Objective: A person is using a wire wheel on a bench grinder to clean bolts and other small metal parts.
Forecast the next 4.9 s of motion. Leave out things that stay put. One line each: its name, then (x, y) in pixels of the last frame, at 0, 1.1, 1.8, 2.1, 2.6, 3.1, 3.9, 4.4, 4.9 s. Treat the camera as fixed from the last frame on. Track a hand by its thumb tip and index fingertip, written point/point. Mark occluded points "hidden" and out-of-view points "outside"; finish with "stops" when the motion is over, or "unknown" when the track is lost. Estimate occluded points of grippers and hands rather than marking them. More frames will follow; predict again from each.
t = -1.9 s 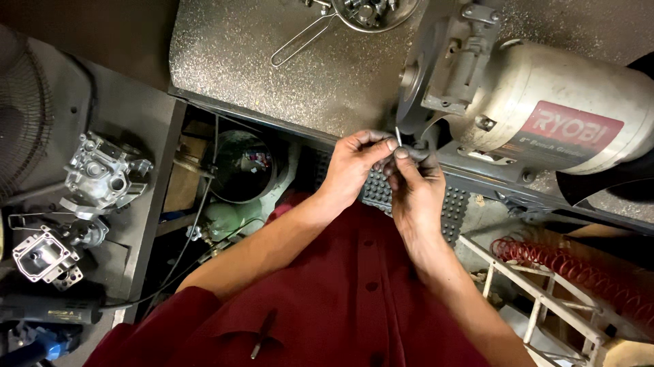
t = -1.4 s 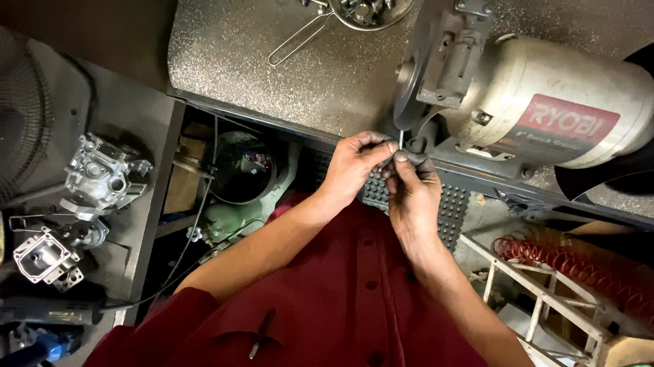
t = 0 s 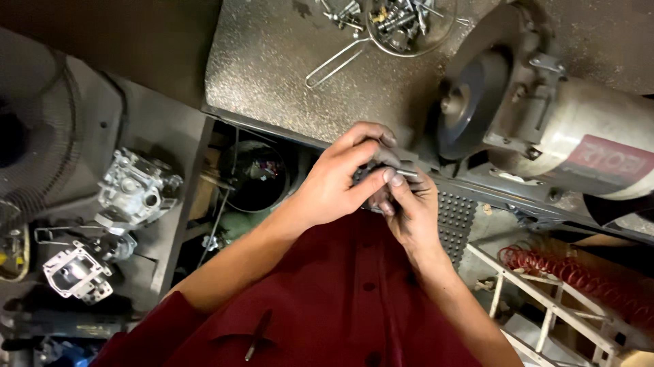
long thin silver bolt: (403, 172) (325, 103) hidden hidden hidden hidden hidden hidden hidden
short bolt with washer: hidden hidden hidden hidden hidden (330, 41) (376, 145) (435, 167) (445, 165)
left hand: (393, 173)/(394, 162) (311, 101)/(315, 82) (307, 71)/(308, 60) (322, 47)/(320, 37) (335, 31)/(335, 20) (333, 53)/(331, 50) (371, 140)/(381, 125) (428, 167)/(434, 156) (429, 164)/(428, 158)
right hand: (391, 177)/(389, 171) (331, 116)/(338, 106) (362, 32)/(368, 25) (335, 70)/(344, 70) (344, 81)/(346, 83) (334, 74)/(338, 74) (383, 153)/(388, 150) (443, 174)/(439, 177) (457, 168)/(449, 177)

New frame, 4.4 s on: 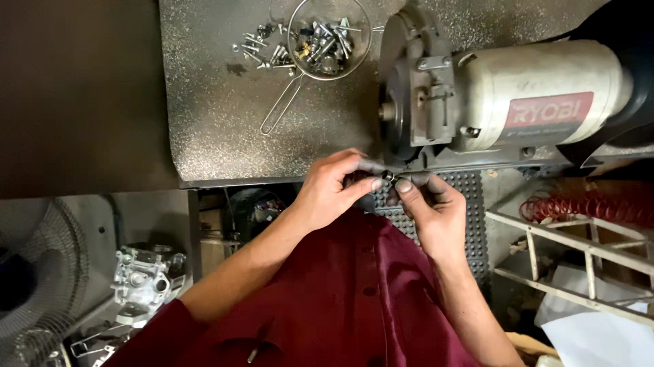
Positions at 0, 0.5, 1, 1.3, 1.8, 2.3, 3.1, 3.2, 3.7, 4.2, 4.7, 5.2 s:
short bolt with washer: (389, 177) (403, 168) stops
left hand: (381, 181)/(382, 169) (388, 172)/(387, 166) (394, 171)/(392, 167) (393, 169)/(393, 166) (397, 165)/(396, 172) (398, 164)/(395, 174) (399, 165)/(397, 175) (398, 164)/(393, 174) (401, 170)/(398, 178) (399, 168)/(396, 176) (399, 172)/(399, 172) (398, 166)/(395, 173)
right hand: (400, 181)/(398, 183) (412, 168)/(410, 178) (414, 163)/(409, 175) (413, 162)/(409, 175) (413, 160)/(408, 178) (416, 161)/(409, 176) (417, 163)/(411, 174) (415, 162)/(411, 174) (419, 169)/(414, 175) (416, 163)/(410, 175) stops

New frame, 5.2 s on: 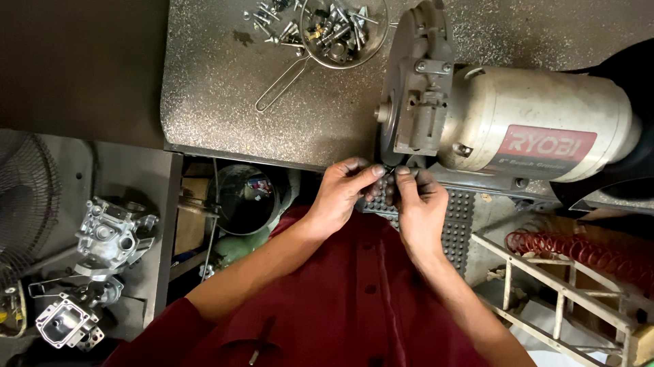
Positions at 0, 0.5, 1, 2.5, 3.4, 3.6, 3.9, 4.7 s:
left hand: (384, 169)/(380, 176) (384, 170)/(379, 178) (385, 185)/(384, 178) (385, 171)/(384, 172) (384, 173)/(381, 177) (384, 176)/(383, 177) (381, 174)/(382, 177) (384, 170)/(381, 176)
right hand: (402, 169)/(392, 184) (405, 171)/(394, 186) (403, 182)/(398, 191) (398, 168)/(390, 179) stops

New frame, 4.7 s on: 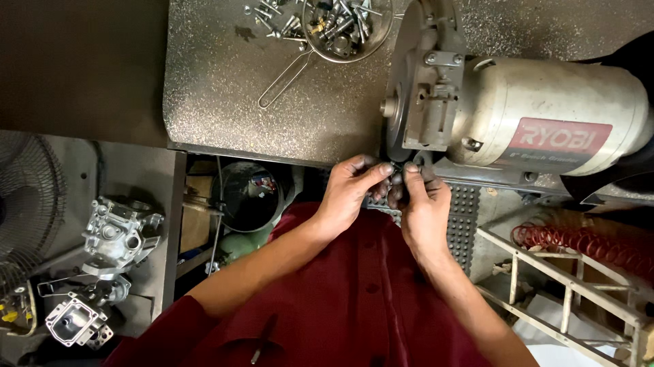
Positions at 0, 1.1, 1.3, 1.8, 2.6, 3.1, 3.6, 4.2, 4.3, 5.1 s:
short bolt with washer: (396, 166) (398, 169) (398, 171) (390, 182) (397, 168) (395, 165) (397, 166) (397, 166) (396, 166) (398, 190)
left hand: (391, 166)/(388, 173) (393, 168)/(388, 177) (392, 174)/(390, 177) (380, 187)/(381, 175) (390, 178)/(392, 173) (391, 172)/(387, 169) (393, 171)/(390, 170) (395, 173)/(391, 171) (393, 172)/(390, 171) (391, 200)/(389, 176)
right hand: (407, 162)/(392, 179) (412, 165)/(397, 186) (415, 170)/(399, 192) (404, 187)/(395, 201) (394, 176)/(393, 178) (389, 170)/(385, 171) (394, 172)/(390, 171) (398, 173)/(393, 174) (396, 173)/(391, 176) (396, 194)/(403, 190)

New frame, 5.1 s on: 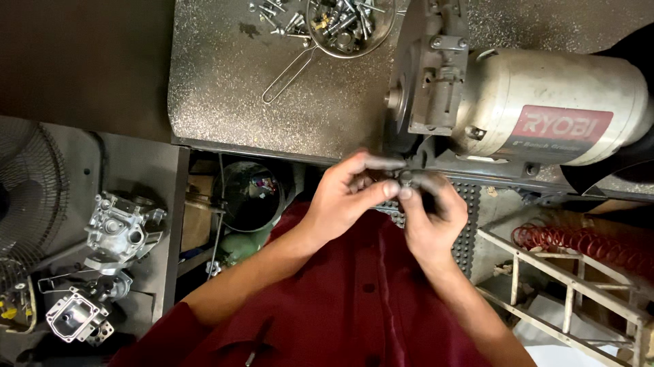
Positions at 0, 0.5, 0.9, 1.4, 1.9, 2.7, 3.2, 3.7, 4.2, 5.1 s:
short bolt with washer: (405, 177) (372, 199) (325, 179) (348, 169) (384, 163) (399, 156) (399, 156) (394, 164) (346, 175) (259, 112)
left hand: (398, 185)/(397, 162) (364, 205)/(367, 180) (311, 179)/(308, 155) (337, 167)/(339, 150) (375, 169)/(377, 161) (396, 159)/(389, 157) (396, 159)/(388, 157) (391, 165)/(389, 164) (335, 179)/(349, 152) (252, 122)/(246, 111)
right hand: (402, 182)/(409, 178) (371, 204)/(370, 190) (342, 188)/(330, 183) (358, 178)/(345, 178) (396, 171)/(370, 185) (409, 164)/(391, 172) (410, 160)/(390, 173) (405, 169)/(379, 182) (359, 181)/(337, 168) (272, 115)/(271, 128)

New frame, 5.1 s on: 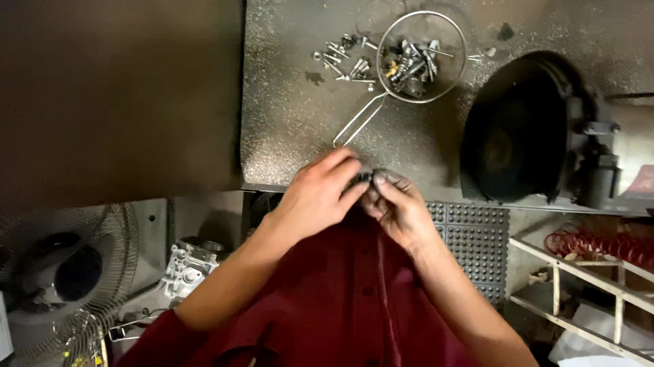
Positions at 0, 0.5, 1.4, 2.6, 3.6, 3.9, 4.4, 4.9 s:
medium silver bolt: hidden hidden hidden (502, 214) (517, 209) (519, 209) (514, 209) (512, 208)
left hand: (366, 190)/(359, 178) (333, 123)/(330, 118) (346, 75)/(341, 67) (489, 217)/(488, 208) (503, 211)/(495, 212) (510, 211)/(501, 215) (504, 210)/(497, 215) (497, 211)/(492, 210)
right hand: (379, 178)/(374, 189) (390, 115)/(389, 119) (387, 172)/(381, 179) (518, 222)/(513, 225) (536, 214)/(529, 213) (533, 215)/(532, 210) (530, 212)/(529, 216) (534, 212)/(533, 218)

